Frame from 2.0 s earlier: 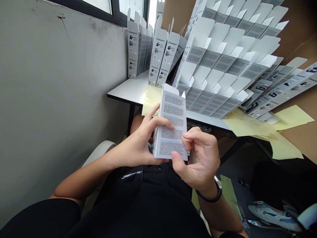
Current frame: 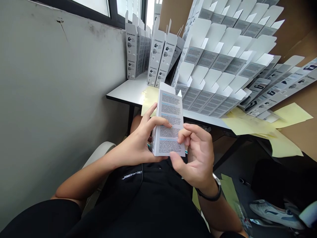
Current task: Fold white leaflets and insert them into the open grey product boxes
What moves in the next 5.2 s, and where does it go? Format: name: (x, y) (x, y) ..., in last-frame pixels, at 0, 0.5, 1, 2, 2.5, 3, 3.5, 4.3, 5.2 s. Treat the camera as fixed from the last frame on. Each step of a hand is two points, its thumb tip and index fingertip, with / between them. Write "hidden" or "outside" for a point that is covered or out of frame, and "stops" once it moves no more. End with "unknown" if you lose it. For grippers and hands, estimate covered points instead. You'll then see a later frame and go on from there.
open grey product box: (169, 123) (170, 125) (172, 129) (168, 128) (167, 129) (170, 118) (191, 129) (264, 102) (240, 105)
right hand: (174, 151)/(183, 126) (172, 153)/(176, 134) (184, 161)/(188, 149) (165, 156)/(181, 129) (166, 153)/(175, 129) (178, 157)/(186, 126) (188, 148)/(186, 128) (243, 109)/(251, 104) (231, 114)/(239, 109)

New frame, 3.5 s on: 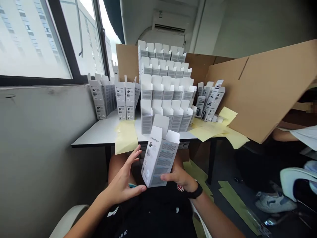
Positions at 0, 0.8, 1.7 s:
open grey product box: (160, 155) (207, 114) (195, 118)
left hand: (144, 184)/(138, 151) (131, 174)/(133, 169) (132, 174)/(133, 167)
right hand: (162, 176)/(157, 155) (198, 121)/(201, 116) (193, 127)/(197, 122)

